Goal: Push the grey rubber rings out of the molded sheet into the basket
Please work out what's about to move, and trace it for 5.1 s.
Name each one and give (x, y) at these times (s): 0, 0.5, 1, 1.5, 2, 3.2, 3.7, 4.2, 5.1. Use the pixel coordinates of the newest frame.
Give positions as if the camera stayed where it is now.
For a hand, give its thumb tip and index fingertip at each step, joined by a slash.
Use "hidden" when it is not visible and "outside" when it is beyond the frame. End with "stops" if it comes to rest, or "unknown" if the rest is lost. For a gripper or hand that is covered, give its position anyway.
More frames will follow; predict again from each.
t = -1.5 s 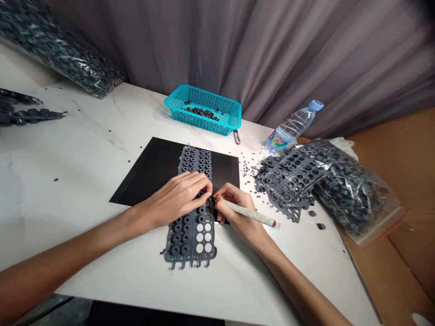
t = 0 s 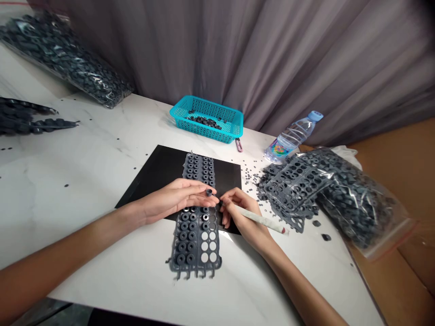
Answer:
white pen-shaped tool: (256, 217) (255, 219) (256, 218) (255, 211) (253, 216) (249, 225) (256, 217) (255, 217) (253, 211)
small grey rubber ring: (209, 192) (219, 123) hidden hidden hidden hidden hidden hidden hidden
small grey rubber ring: hidden hidden hidden hidden (212, 203) (214, 202) (207, 179) (220, 125) hidden
left hand: (208, 186)/(215, 191) (218, 109)/(223, 113) (216, 174)/(216, 174) (210, 208)/(216, 201) (212, 202)/(215, 203) (213, 195)/(214, 199) (205, 179)/(209, 178) (219, 124)/(224, 121) (213, 196)/(216, 196)
right hand: (224, 197)/(224, 203) (224, 197)/(223, 203) (224, 199)/(223, 203) (225, 199)/(225, 200) (223, 207)/(222, 206) (220, 209)/(222, 214) (224, 200)/(224, 202) (224, 202)/(224, 202) (224, 203)/(222, 200)

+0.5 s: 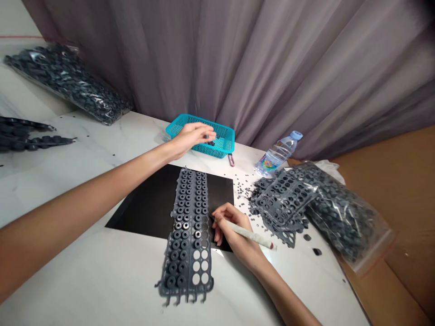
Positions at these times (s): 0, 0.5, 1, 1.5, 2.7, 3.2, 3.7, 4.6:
small grey rubber ring: hidden hidden hidden (205, 218) (206, 218) (200, 194) (213, 142) hidden
left hand: (211, 128)/(215, 132) (208, 189)/(209, 189) (202, 223)/(209, 216) (205, 217)/(207, 218) (205, 210)/(206, 214) (198, 195)/(201, 193) (212, 141)/(216, 137) (206, 211)/(208, 211)
right hand: (216, 212)/(216, 218) (216, 214)/(216, 218) (217, 214)/(217, 215) (215, 223)/(214, 222) (212, 224)/(215, 230) (216, 215)/(217, 217) (216, 217)/(217, 217) (216, 218)/(214, 215)

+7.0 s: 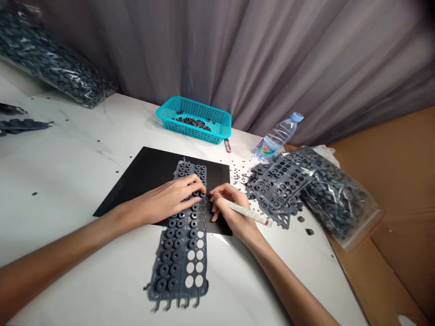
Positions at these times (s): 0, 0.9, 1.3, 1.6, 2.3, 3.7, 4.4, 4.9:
small grey rubber ring: hidden (203, 199) (204, 199) (185, 162) hidden hidden hidden hidden
left hand: (202, 198)/(207, 196) (202, 198)/(207, 197) (203, 200)/(207, 200) (190, 159)/(191, 162) (205, 133)/(210, 130) (207, 129)/(210, 126) (203, 195)/(207, 193) (204, 193)/(206, 192)
right hand: (214, 196)/(212, 196) (211, 202)/(212, 202) (211, 202)/(211, 203) (210, 202)/(212, 205) (213, 192)/(211, 196) (215, 191)/(214, 196) (212, 196)/(212, 199) (212, 198)/(211, 200)

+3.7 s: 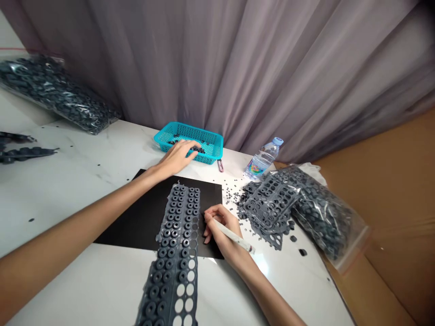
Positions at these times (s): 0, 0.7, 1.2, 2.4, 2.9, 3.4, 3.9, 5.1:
white pen-shaped tool: (231, 235) (228, 231) (228, 232) (230, 231) (230, 229) (228, 230) (224, 239) (227, 221)
left hand: (199, 151)/(202, 148) (194, 215)/(198, 213) (196, 213)/(198, 212) (204, 190)/(205, 191) (195, 214)/(199, 213) (195, 215)/(197, 214) (183, 186)/(186, 185) (197, 208)/(199, 207)
right hand: (206, 211)/(206, 216) (204, 216)/(204, 220) (203, 218)/(203, 221) (205, 212)/(207, 215) (203, 217)/(205, 218) (203, 218)/(204, 219) (202, 221)/(204, 225) (204, 209)/(206, 211)

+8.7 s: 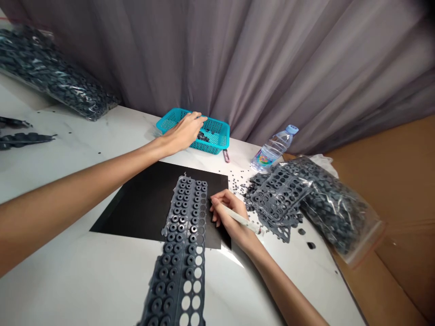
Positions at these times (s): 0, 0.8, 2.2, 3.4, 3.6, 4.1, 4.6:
white pen-shaped tool: (238, 218) (239, 200) (236, 202) (236, 197) (236, 197) (237, 199) (236, 200)
grey molded rubber ring sheet: (184, 235) (183, 243) stops
left hand: (205, 124)/(210, 124) (204, 190)/(208, 189) (194, 151)/(193, 151) (207, 184)/(208, 184) (207, 185)/(209, 183) (203, 135)/(202, 134) (203, 174)/(206, 170)
right hand: (213, 197)/(214, 202) (216, 194)/(215, 192) (213, 192)/(213, 193) (212, 189)/(213, 188) (212, 189)/(213, 188) (214, 187)/(214, 187) (215, 184)/(215, 185)

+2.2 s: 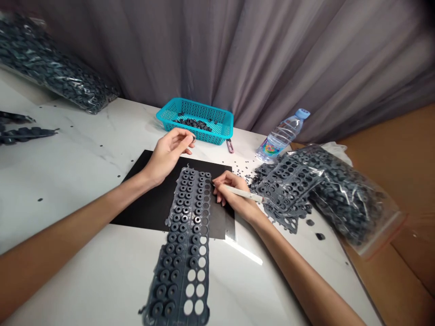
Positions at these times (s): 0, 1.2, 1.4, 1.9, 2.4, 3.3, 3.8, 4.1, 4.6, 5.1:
white pen-shaped tool: (241, 193) (240, 188) (240, 187) (242, 190) (241, 191) (237, 186) (236, 187) (239, 187) (240, 187) (221, 206)
left hand: (194, 139)/(194, 140) (210, 175)/(211, 175) (210, 176)/(212, 174) (204, 123)/(203, 123) (206, 165)/(208, 161) (206, 174)/(208, 176) (207, 172)/(207, 177) (207, 170)/(207, 173) (206, 173)/(209, 174) (207, 174)/(210, 170)
right hand: (216, 183)/(216, 184) (215, 180)/(217, 179) (215, 180)/(216, 179) (217, 177)/(217, 177) (218, 175)/(219, 175) (212, 178)/(212, 178) (212, 180)/(212, 179) (214, 175)/(215, 176) (217, 171)/(217, 174) (215, 175)/(212, 177)

